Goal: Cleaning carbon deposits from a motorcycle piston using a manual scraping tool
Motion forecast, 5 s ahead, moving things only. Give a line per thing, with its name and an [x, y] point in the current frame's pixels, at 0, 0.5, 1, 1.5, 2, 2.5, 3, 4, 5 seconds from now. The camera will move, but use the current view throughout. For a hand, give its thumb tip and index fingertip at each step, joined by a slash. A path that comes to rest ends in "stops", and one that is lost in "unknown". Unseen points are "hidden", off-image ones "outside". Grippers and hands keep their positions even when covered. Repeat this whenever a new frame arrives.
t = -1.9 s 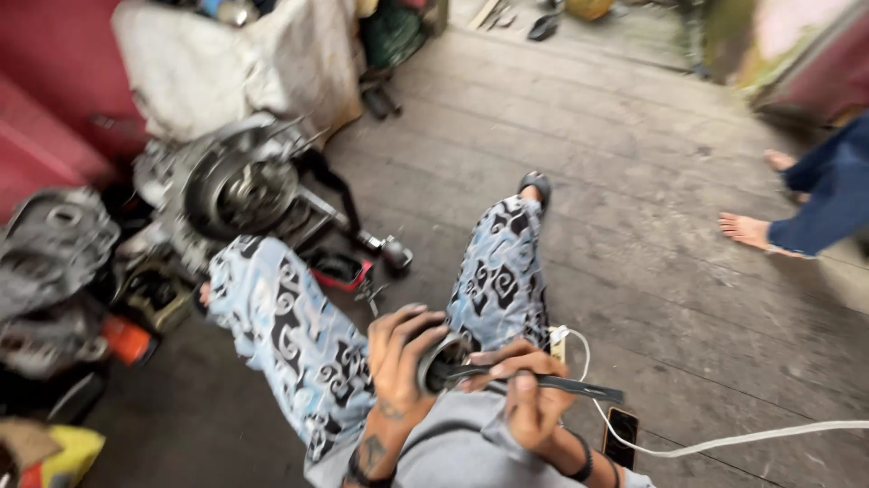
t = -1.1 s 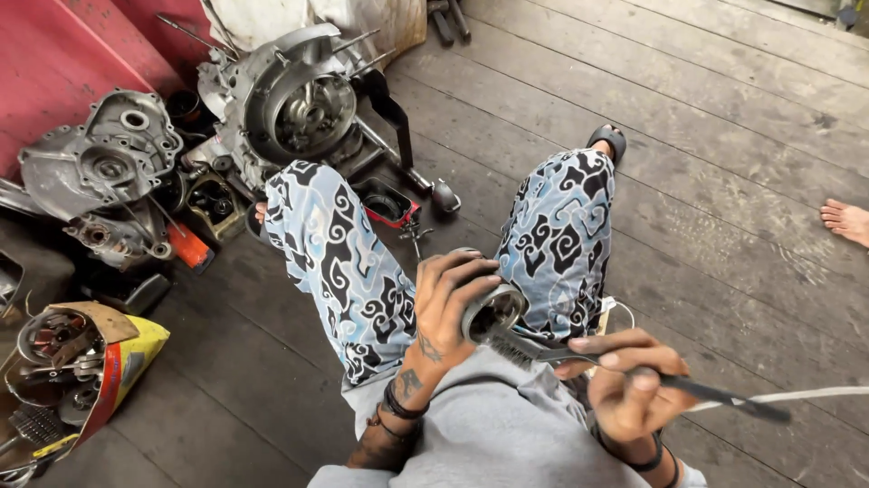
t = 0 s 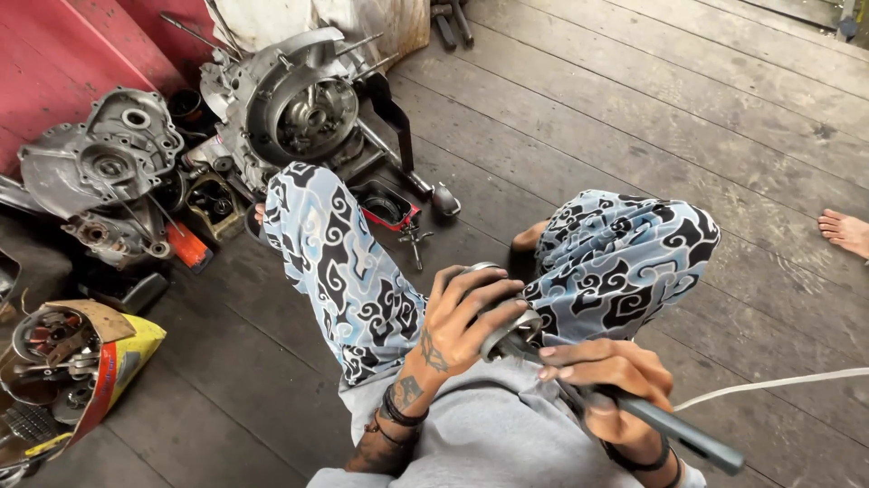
dark-handled wire brush: [602, 390] [641, 402] [609, 387] [619, 405] [631, 398] [631, 400] [624, 397] [629, 391] [614, 412]
left hand: [522, 320]/[525, 303] [529, 320]/[512, 293] [519, 317]/[509, 300] [516, 319]/[521, 309] [522, 322]/[527, 310] [517, 320]/[523, 306] [525, 323]/[521, 310] [521, 303]/[524, 300] [527, 300]/[525, 300]
right hand: [593, 394]/[562, 375] [650, 411]/[619, 387] [602, 386]/[564, 362] [609, 393]/[585, 382] [632, 406]/[595, 381] [636, 400]/[600, 386] [638, 390]/[588, 383] [637, 383]/[594, 392] [598, 407]/[575, 406]

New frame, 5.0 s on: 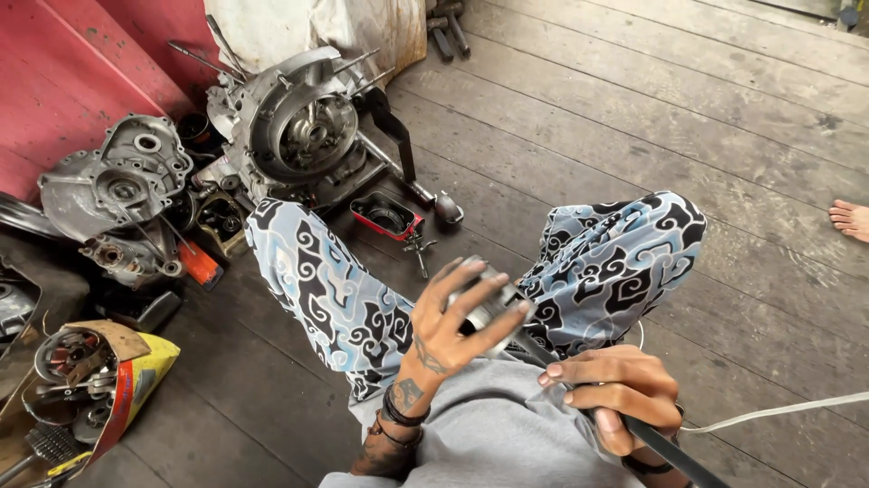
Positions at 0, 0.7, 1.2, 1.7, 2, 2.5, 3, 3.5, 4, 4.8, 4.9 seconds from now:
silver metal piston: [489, 306] [475, 306] [492, 319] [484, 324] [483, 323] [471, 319] [451, 306] [477, 319] [492, 315] [490, 321] [482, 320]
dark-handled wire brush: [611, 412] [606, 369] [566, 363] [564, 361] [564, 351] [561, 339] [538, 352] [570, 374] [583, 385] [609, 377] [628, 366]
left hand: [524, 303]/[520, 302] [488, 299]/[497, 286] [491, 321]/[509, 297] [496, 349]/[493, 290] [496, 340]/[499, 292] [469, 316]/[483, 288] [461, 307]/[472, 290] [486, 323]/[499, 296] [496, 309]/[513, 292] [502, 315]/[515, 304] [497, 311]/[502, 296]
right hand: [594, 407]/[573, 406] [611, 370]/[581, 382] [553, 350]/[524, 357] [563, 354]/[538, 362] [558, 341]/[530, 351] [556, 323]/[530, 340] [530, 343]/[508, 345] [546, 359]/[524, 363] [565, 372]/[541, 372] [592, 360]/[559, 375] [617, 356]/[584, 376]

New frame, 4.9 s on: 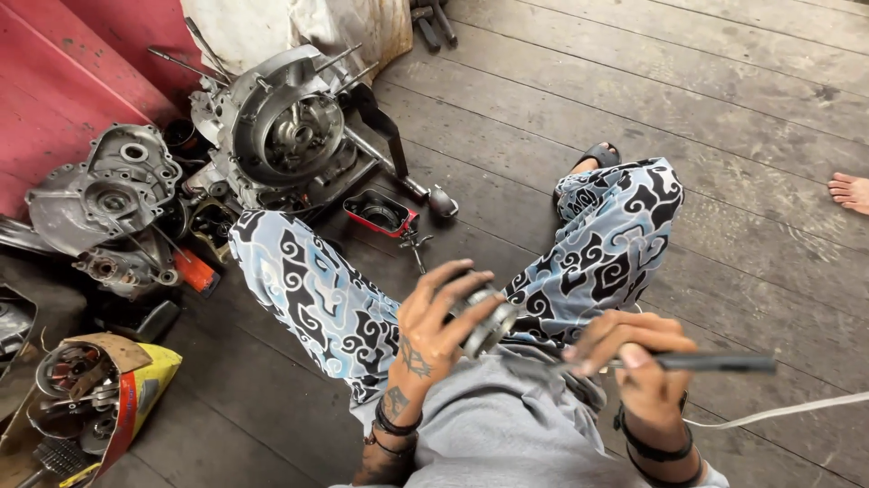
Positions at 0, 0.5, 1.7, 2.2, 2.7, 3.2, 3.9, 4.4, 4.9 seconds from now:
silver metal piston: [479, 320] [486, 320] [488, 316] [481, 311] [479, 309] [494, 321] [499, 329] [488, 334] [481, 322]
dark-handled wire brush: [631, 361] [615, 396] [631, 392] [631, 401] [654, 349] [589, 377] [590, 378] [672, 400] [640, 366]
left hand: [494, 310]/[499, 294] [506, 312]/[512, 304] [511, 308]/[519, 305] [505, 298]/[509, 295] [492, 301]/[473, 280] [506, 340]/[504, 282] [515, 353]/[509, 291] [502, 368]/[499, 291] [504, 354]/[491, 283]
right hand: [620, 351]/[587, 372] [603, 390]/[572, 384] [613, 379]/[580, 382] [626, 385]/[587, 373] [683, 367]/[654, 344] [555, 371]/[551, 356] [561, 380]/[553, 369] [623, 397]/[623, 385] [621, 382]/[618, 367]

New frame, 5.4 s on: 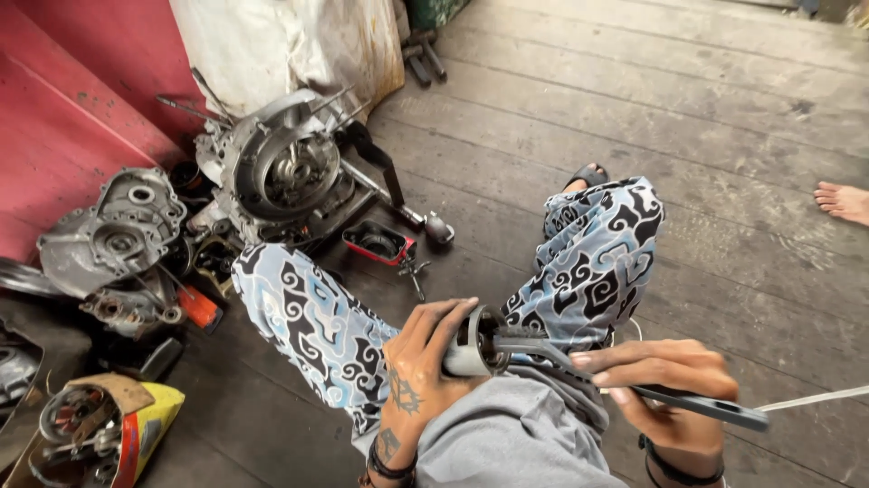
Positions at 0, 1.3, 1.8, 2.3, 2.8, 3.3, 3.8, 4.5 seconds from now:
silver metal piston: [468, 342] [475, 335] [476, 358] [468, 352] [457, 343] [481, 360] [481, 356] [490, 366]
dark-handled wire brush: [614, 384] [597, 384] [600, 382] outside [593, 370] [682, 362] [603, 380] [579, 387]
left hand: [487, 367]/[475, 301] [469, 338]/[487, 323] [473, 359]/[486, 351] unknown
right hand: [609, 393]/[602, 386] [615, 409]/[561, 385] [593, 390]/[584, 375] outside [589, 383]/[630, 362] [658, 381]/[709, 368] [588, 392]/[623, 378] [557, 394]/[588, 385]

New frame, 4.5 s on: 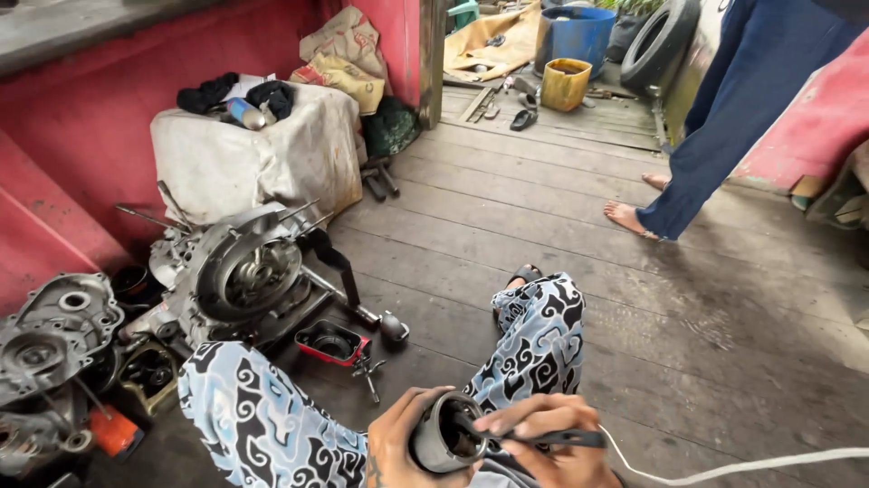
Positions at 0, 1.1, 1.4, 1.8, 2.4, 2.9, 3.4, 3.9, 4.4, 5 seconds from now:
silver metal piston: [447, 432] [448, 430] [453, 440] [452, 440] [449, 437] [432, 435] [430, 437] [429, 430] [430, 434] [438, 434]
dark-handled wire brush: [524, 436] [553, 433] [564, 445] [569, 458] [596, 439] [775, 364] [547, 440] [519, 418] [522, 407] [517, 430]
left hand: [475, 462]/[452, 393] [477, 467]/[449, 395] [482, 468]/[453, 399] [480, 476]/[458, 399] [472, 469]/[450, 396] [467, 459]/[433, 397] [451, 448]/[430, 396] [415, 430]/[427, 395] [460, 456]/[431, 391] [461, 458]/[437, 395]
right hand: [507, 448]/[531, 432] [526, 438]/[550, 418] [546, 446]/[577, 424] [574, 471]/[587, 461] [600, 454]/[628, 428] [771, 370]/[804, 409] [567, 458]/[573, 440] [519, 426]/[533, 414] [523, 408]/[532, 394] [497, 430]/[514, 415]

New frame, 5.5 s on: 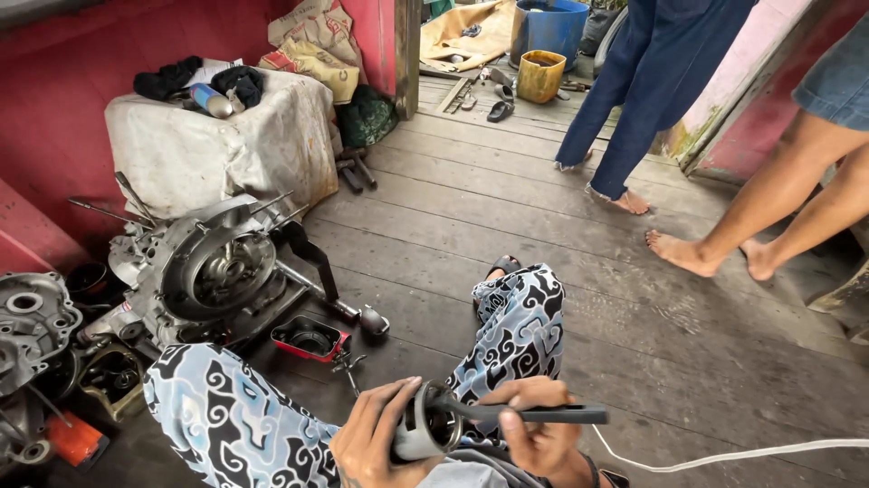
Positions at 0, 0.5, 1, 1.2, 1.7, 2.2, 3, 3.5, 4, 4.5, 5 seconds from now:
silver metal piston: [425, 422] [426, 425] [422, 423] [420, 415] [426, 417] [415, 426] [429, 430] [418, 413] [405, 396] stops
dark-handled wire brush: [512, 413] [506, 412] [490, 416] [498, 402] [500, 399] [536, 380] [512, 406] [547, 416] [558, 422] [564, 412] [549, 417]
left hand: [449, 444]/[419, 385] [450, 447]/[419, 387] [437, 434]/[419, 381] [404, 412]/[415, 378] [462, 435]/[425, 380] [445, 445]/[418, 395] [429, 431]/[439, 405] [429, 431]/[422, 377] [419, 417]/[430, 383] [416, 417]/[429, 391] [419, 406]/[431, 384]
right hand: [499, 413]/[514, 405] [488, 413]/[505, 403] [481, 415]/[496, 406] [487, 406]/[498, 400] [493, 399]/[506, 393] [537, 384]/[551, 380] [513, 401]/[529, 395] [555, 412]/[575, 399] [567, 416]/[588, 406] [582, 405]/[594, 392] [566, 425]/[582, 409]

